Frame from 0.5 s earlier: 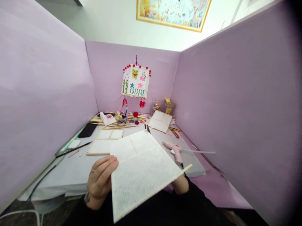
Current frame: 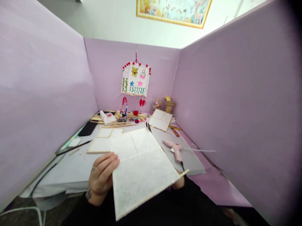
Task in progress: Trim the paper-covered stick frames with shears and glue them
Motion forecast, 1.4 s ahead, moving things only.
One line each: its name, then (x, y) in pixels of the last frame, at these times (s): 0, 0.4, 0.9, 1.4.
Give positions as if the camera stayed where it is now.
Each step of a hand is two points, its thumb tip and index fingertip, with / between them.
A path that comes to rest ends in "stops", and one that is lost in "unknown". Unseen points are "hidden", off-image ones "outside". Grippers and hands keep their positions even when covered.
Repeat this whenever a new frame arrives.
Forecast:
black pruning shears: (152, 134) (154, 137) (154, 141) (156, 136)
paper-covered stick frame: (142, 166) (133, 161) (116, 141) (124, 150)
left hand: (114, 168)/(118, 161) (106, 161)/(108, 156) (105, 151)/(103, 150) (110, 156)/(109, 155)

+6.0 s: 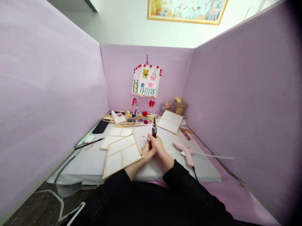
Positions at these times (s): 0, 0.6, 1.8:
black pruning shears: (154, 131) (171, 142) (175, 140)
paper-covered stick frame: (122, 154) (122, 160) (118, 139)
left hand: (157, 147)/(151, 139) (123, 146)/(124, 144) (115, 148)/(119, 146)
right hand: (147, 134)/(149, 139) (170, 149)/(170, 142) (173, 151)/(170, 148)

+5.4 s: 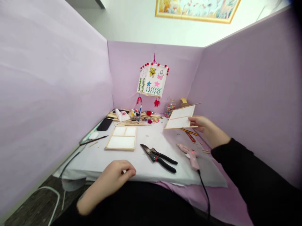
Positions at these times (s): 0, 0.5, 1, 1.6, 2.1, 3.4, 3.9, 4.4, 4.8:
black pruning shears: (157, 156) (157, 156) (159, 157) (169, 147) (168, 142) (163, 147) stops
paper-covered stick frame: hidden (159, 134) (135, 127) (126, 114) (126, 114) (131, 111) (132, 112) (131, 113) (130, 114)
left hand: (135, 172)/(137, 175) (140, 151)/(143, 146) (127, 148)/(125, 146) (123, 139)/(122, 140) (122, 138)/(121, 139) (123, 134)/(123, 135) (124, 135)/(125, 136) (126, 137)/(127, 138) (125, 138)/(126, 138)

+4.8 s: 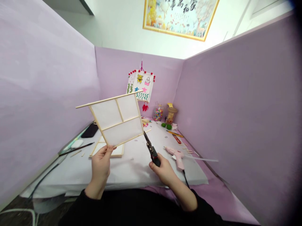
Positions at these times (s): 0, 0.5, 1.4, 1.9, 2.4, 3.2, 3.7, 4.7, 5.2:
black pruning shears: (152, 151) (158, 147) (162, 138) (163, 139) (162, 140) (163, 141) (164, 140) (163, 135) (162, 133)
paper-covered stick frame: (118, 120) (116, 120) (133, 146) (138, 149) (141, 151) (142, 153) (143, 153) (148, 141) (137, 142)
left hand: (112, 145)/(113, 144) (113, 144)/(113, 145) (115, 168)/(114, 175) (119, 172)/(117, 179) (123, 175)/(122, 183) (126, 179)/(129, 187) (131, 181)/(132, 192) (133, 171)/(133, 176) (121, 164)/(120, 163)
right hand: (150, 162)/(151, 161) (155, 156)/(157, 157) (163, 149)/(160, 142) (163, 149)/(161, 143) (160, 149)/(159, 144) (158, 148)/(157, 144) (157, 148)/(157, 141) unknown

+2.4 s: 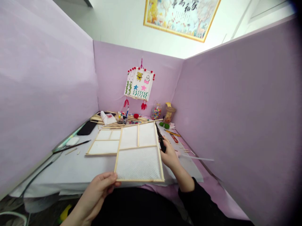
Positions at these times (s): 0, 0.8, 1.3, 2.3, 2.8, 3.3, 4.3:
black pruning shears: (160, 139) (161, 140) (162, 139) (161, 134) (160, 132) (177, 132) (162, 146)
paper-covered stick frame: (139, 150) (140, 152) (141, 152) (146, 140) (135, 140) (131, 148) (120, 140)
left hand: (120, 174)/(119, 182) (123, 177)/(125, 185) (128, 179)/(129, 191) (131, 170)/(130, 175) (118, 162)/(117, 161) (110, 153)/(107, 151) (97, 142)/(96, 139)

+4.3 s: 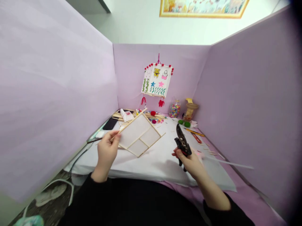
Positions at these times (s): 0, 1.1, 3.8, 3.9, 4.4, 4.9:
black pruning shears: (182, 144) (194, 146) (183, 131) (182, 131) (176, 143) (171, 142)
paper-covered stick frame: (139, 135) (144, 130) (165, 153) (163, 155) (122, 125) (123, 125)
left hand: (120, 135)/(119, 132) (140, 147)/(137, 148) (155, 173)/(156, 172) (153, 172)/(153, 170) (123, 145)/(121, 144) (122, 144)/(121, 143)
right hand: (175, 149)/(176, 150) (179, 151)/(177, 152) (176, 137)/(176, 137) (176, 137)/(178, 137) (171, 146)/(175, 152) (168, 152)/(167, 156)

